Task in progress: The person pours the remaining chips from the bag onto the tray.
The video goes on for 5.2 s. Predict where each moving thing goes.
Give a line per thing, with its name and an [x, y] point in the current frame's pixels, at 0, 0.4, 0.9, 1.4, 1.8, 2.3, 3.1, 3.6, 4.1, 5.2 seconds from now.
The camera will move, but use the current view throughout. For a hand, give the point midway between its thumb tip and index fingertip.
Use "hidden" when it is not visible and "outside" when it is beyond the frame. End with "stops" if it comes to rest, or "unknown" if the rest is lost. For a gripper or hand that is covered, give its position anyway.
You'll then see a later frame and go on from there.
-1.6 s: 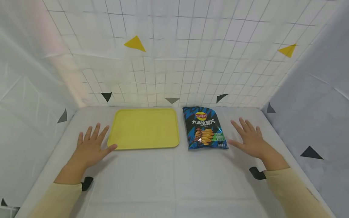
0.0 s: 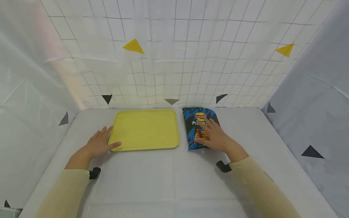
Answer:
blue chip bag: [203, 128] [203, 128] [203, 128] [203, 128] [203, 128] [204, 128] [208, 126] [209, 122] [209, 118] [205, 118]
right hand: [200, 130] [196, 130] [192, 132] [188, 134] [186, 133] [188, 133] [196, 131] [200, 126] [204, 122] [205, 123]

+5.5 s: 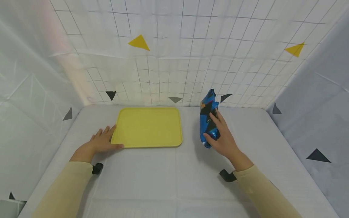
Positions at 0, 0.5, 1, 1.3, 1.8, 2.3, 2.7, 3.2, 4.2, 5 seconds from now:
blue chip bag: [209, 118] [219, 116] [230, 115] [231, 115] [231, 113] [229, 112] [228, 111] [227, 111] [225, 112] [214, 115]
right hand: [211, 124] [221, 122] [231, 121] [232, 123] [230, 129] [235, 127] [231, 126] [231, 127] [233, 127] [226, 129]

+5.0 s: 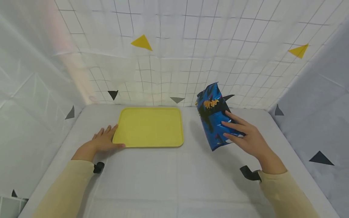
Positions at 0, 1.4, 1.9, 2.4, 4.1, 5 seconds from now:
blue chip bag: [216, 116] [195, 118] [188, 119] [182, 122] [180, 121] [177, 120]
right hand: [228, 130] [207, 126] [199, 125] [192, 124] [186, 118] [184, 117]

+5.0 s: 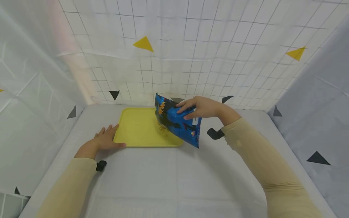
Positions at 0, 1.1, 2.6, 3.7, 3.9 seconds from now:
blue chip bag: [177, 120] [174, 117] [164, 121] [161, 119] [160, 118]
right hand: [184, 117] [182, 114] [170, 115] [165, 116] [165, 115]

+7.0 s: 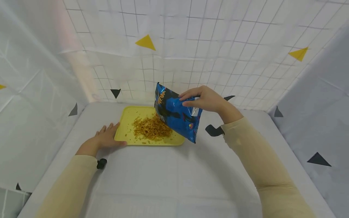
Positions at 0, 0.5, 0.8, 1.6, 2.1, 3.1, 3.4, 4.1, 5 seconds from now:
blue chip bag: [177, 112] [178, 110] [178, 113] [181, 115] [187, 113] [190, 108] [194, 107] [213, 107] [229, 113]
right hand: [184, 104] [189, 104] [189, 106] [197, 115] [206, 121] [207, 129] [210, 128] [227, 127] [241, 129]

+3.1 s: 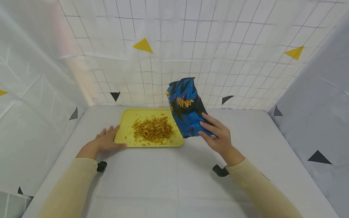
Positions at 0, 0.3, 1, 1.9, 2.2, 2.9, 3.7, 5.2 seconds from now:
blue chip bag: [188, 108] [191, 107] [210, 107] [226, 113] [235, 112] [241, 115] [240, 116] [222, 127]
right hand: [204, 129] [207, 128] [224, 126] [239, 128] [246, 125] [249, 126] [243, 128] [218, 135]

